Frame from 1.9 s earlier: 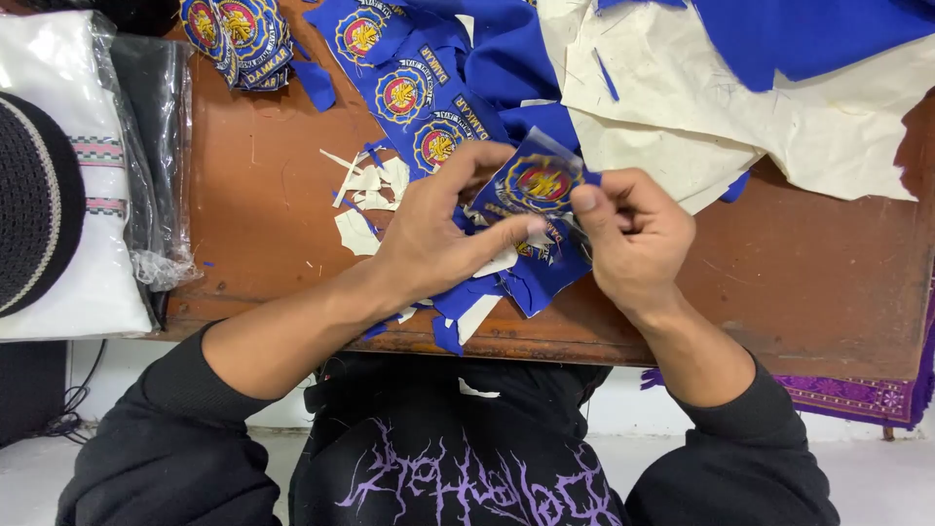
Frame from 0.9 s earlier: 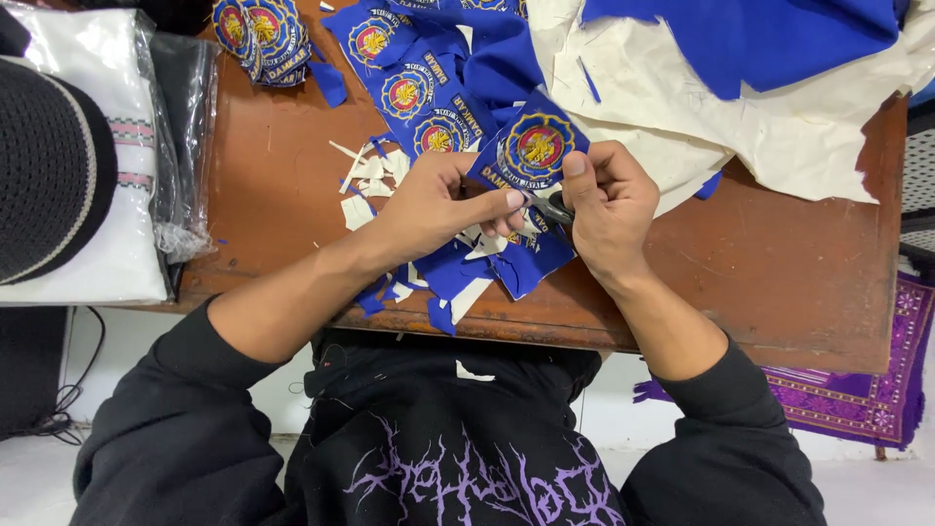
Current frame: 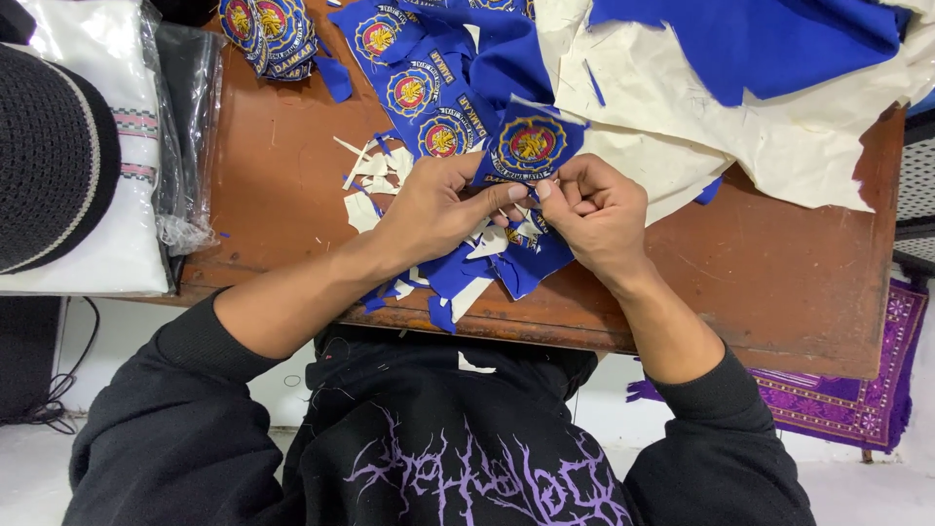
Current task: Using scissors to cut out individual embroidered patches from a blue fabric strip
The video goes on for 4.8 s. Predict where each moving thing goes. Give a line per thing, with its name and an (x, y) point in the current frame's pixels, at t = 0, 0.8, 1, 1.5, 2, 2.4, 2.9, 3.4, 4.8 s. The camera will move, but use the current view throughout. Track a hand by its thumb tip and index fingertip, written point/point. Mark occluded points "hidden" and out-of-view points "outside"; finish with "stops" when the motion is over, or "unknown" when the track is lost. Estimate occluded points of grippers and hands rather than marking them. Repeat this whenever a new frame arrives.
blue embroidered DAMKAR patch: (529, 148) (518, 117) (505, 124) (507, 110) (503, 116) (511, 102) (482, 82) (478, 66) (507, 101)
black-handled scissors: (553, 202) (553, 202) (553, 202) (553, 202) (532, 178) (537, 175) (568, 118) (516, 108) (501, 97)
left hand: (520, 187)/(523, 189) (508, 166)/(512, 168) (503, 156)/(506, 156) (503, 139)/(504, 135) (498, 146)/(495, 118) (510, 126)/(513, 89) (484, 109)/(444, 65) (468, 85)/(467, 85) (496, 130)/(487, 111)
right hand: (542, 185)/(547, 184) (603, 129)/(588, 143) (534, 166)/(542, 168) (529, 194)/(541, 177) (542, 202)/(560, 177) (553, 192)/(565, 166) (592, 166)/(618, 158) (536, 207)/(544, 217) (551, 197)/(565, 224)

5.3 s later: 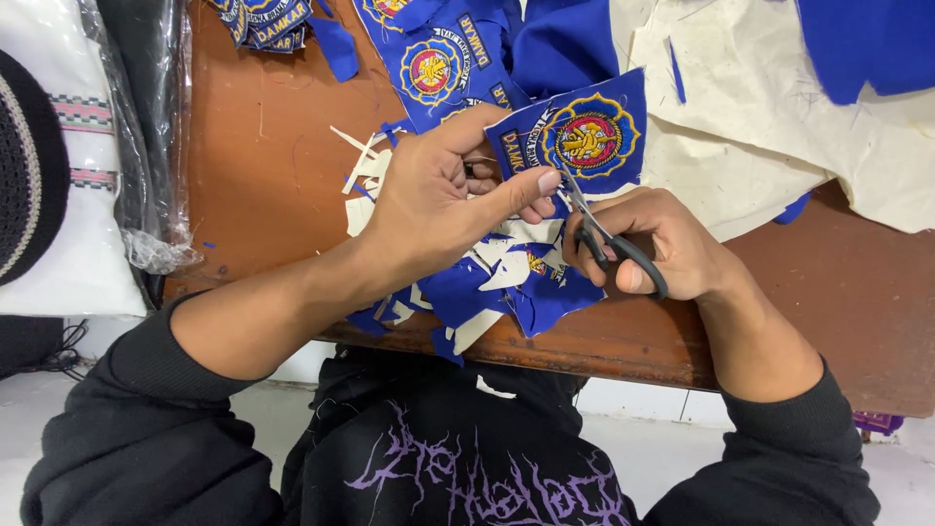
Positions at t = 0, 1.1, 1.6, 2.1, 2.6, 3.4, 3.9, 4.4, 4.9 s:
blue embroidered DAMKAR patch: (576, 140) (577, 143) (583, 141) (593, 149) (595, 139) (588, 155) (588, 153) (591, 150) (572, 102)
left hand: (557, 179)/(543, 146) (551, 175)/(544, 159) (549, 168)/(541, 152) (547, 157)/(545, 147) (555, 166)/(549, 136) (552, 180)/(487, 125) (550, 176)/(469, 124) (550, 176)/(470, 126) (532, 143)/(473, 85)
right hand: (621, 280)/(609, 283) (615, 283)/(619, 288) (611, 285)/(623, 290) (599, 289)/(607, 283) (574, 285)/(606, 267) (586, 288)/(602, 285) (585, 292)/(604, 279) (581, 289)/(604, 273) (577, 284)/(596, 276)

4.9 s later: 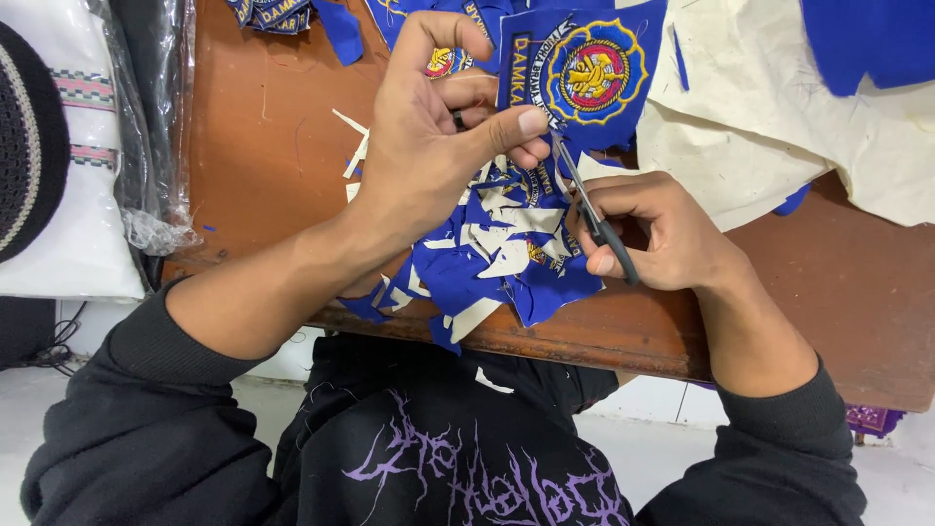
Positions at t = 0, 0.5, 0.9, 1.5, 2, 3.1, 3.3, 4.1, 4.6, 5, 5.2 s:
blue embroidered DAMKAR patch: (581, 76) (596, 98) (599, 111) (600, 114) (601, 118) (599, 130) (600, 128) (593, 126) (594, 127) (599, 126) (602, 133)
left hand: (542, 117)/(482, 59) (553, 139)/(539, 95) (556, 149)/(546, 104) (556, 150)/(545, 107) (557, 153)/(543, 114) (556, 160)/(549, 129) (556, 156)/(547, 128) (553, 151)/(525, 143) (539, 119)/(538, 136) (550, 126)/(509, 144) (551, 134)/(535, 143)
right hand: (583, 264)/(601, 260) (600, 266)/(605, 262) (605, 267)/(608, 262) (605, 272)/(614, 266) (604, 272)/(616, 269) (602, 275)/(617, 273) (599, 277)/(616, 271) (597, 276)/(620, 267) (591, 273)/(608, 264) (595, 272)/(619, 265) (598, 272)/(614, 269)

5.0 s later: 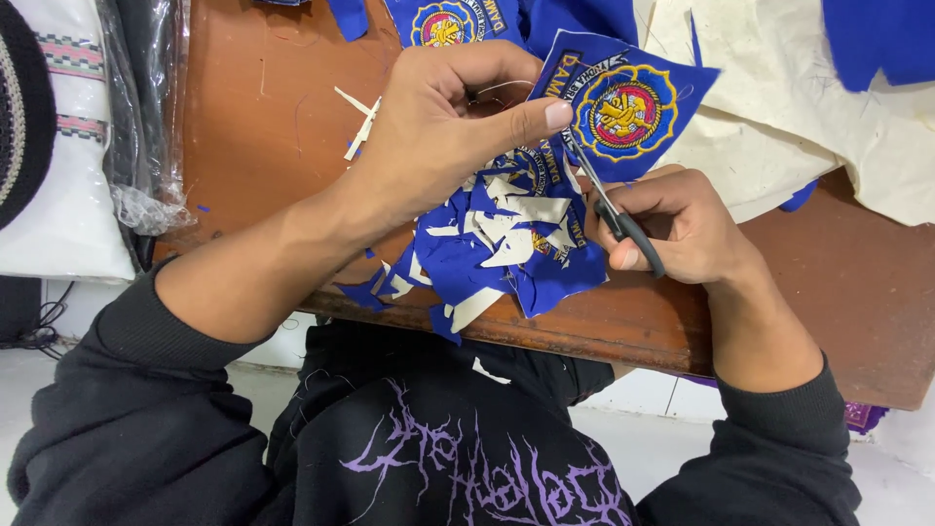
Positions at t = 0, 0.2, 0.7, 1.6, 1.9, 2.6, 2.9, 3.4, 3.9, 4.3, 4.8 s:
blue embroidered DAMKAR patch: (619, 110) (622, 117) (622, 120) (622, 122) (625, 128) (622, 138) (620, 136) (617, 134) (600, 70) outside (562, 30)
black-handled scissors: (612, 213) (615, 217) (614, 217) (617, 217) (620, 223) (613, 225) (612, 225) (611, 223) (602, 221) (580, 184) (535, 200)
left hand: (568, 108)/(524, 126) (570, 117)/(551, 126) (566, 120)/(546, 129) (566, 121)/(558, 133) (572, 130)/(558, 141) (570, 128)/(558, 135) (569, 127)/(544, 148) (564, 124)/(541, 148) (547, 79)/(521, 113) (518, 44)/(502, 33) (546, 93)/(504, 92)
right hand: (607, 263)/(628, 256) (610, 262)/(624, 260) (614, 267)/(626, 257) (615, 267)/(629, 263) (622, 266)/(635, 264) (616, 272)/(633, 266) (617, 277)/(636, 271) (615, 275)/(632, 268) (601, 278)/(606, 263) (600, 179)/(600, 165) (581, 190)/(564, 162)

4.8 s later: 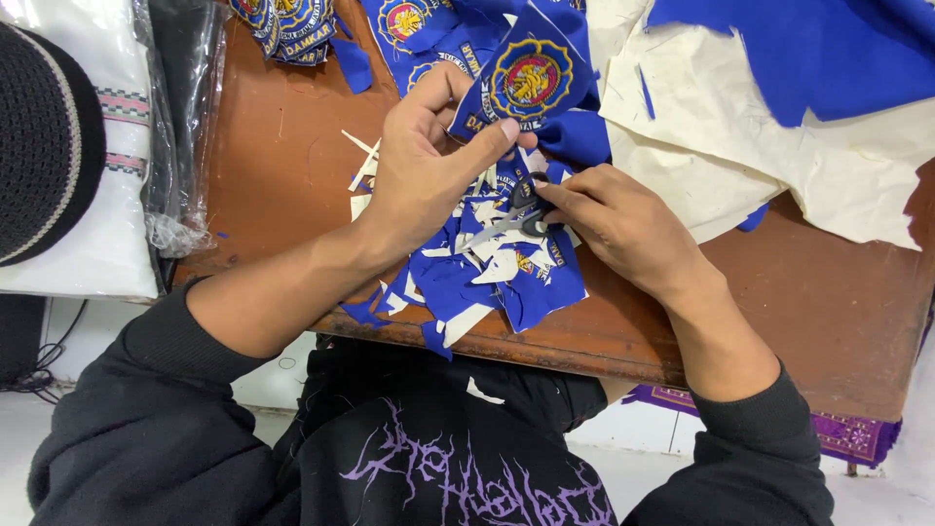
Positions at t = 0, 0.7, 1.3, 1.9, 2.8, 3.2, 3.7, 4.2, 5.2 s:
blue embroidered DAMKAR patch: (524, 77) (565, 157) (543, 168) (514, 135) (517, 165) (505, 147) (519, 172) (532, 192) (539, 198)
black-handled scissors: (517, 221) hidden hidden (510, 221) (571, 185) (600, 167) (611, 216) (589, 242) (598, 261)
left hand: (515, 125)/(482, 125) (554, 188)/(517, 183) (550, 185)/(546, 202) (538, 153)/(535, 136) (549, 182)/(537, 130) (536, 162)/(526, 140) (546, 180)/(547, 162) (553, 194)/(540, 195) (543, 193)/(525, 220)
right hand: (557, 211)/(540, 187) (583, 188)/(573, 186) (577, 194)/(573, 195) (539, 211)/(544, 197) (555, 220)/(549, 185) (601, 183)/(627, 160) (612, 257)/(601, 237) (602, 283)/(567, 259) (598, 286)/(541, 267)

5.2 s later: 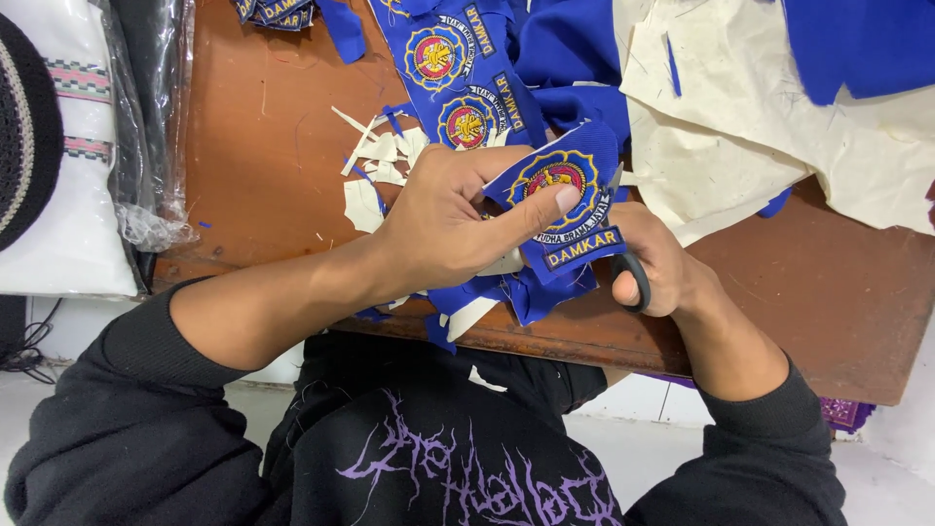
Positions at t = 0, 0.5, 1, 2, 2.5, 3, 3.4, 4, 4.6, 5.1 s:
black-handled scissors: (621, 260) (619, 260) (618, 260) (616, 258) (602, 251) stops
left hand: (571, 193)/(547, 220) (567, 199)/(539, 226) (568, 201)/(527, 231) (568, 203)/(555, 218) (563, 174)/(549, 200) (564, 183)/(562, 199) (564, 186)/(537, 218) (565, 180)/(517, 215) (561, 191)/(530, 220) (564, 187)/(505, 228)
right hand: (623, 291)/(555, 261) (612, 295)/(555, 259) (613, 301)/(569, 265) (610, 305)/(568, 265) (607, 299)/(577, 278) (611, 300)/(574, 278) (604, 301)/(565, 272) (602, 294)/(578, 272) (601, 292)/(541, 248) (597, 291)/(543, 250)

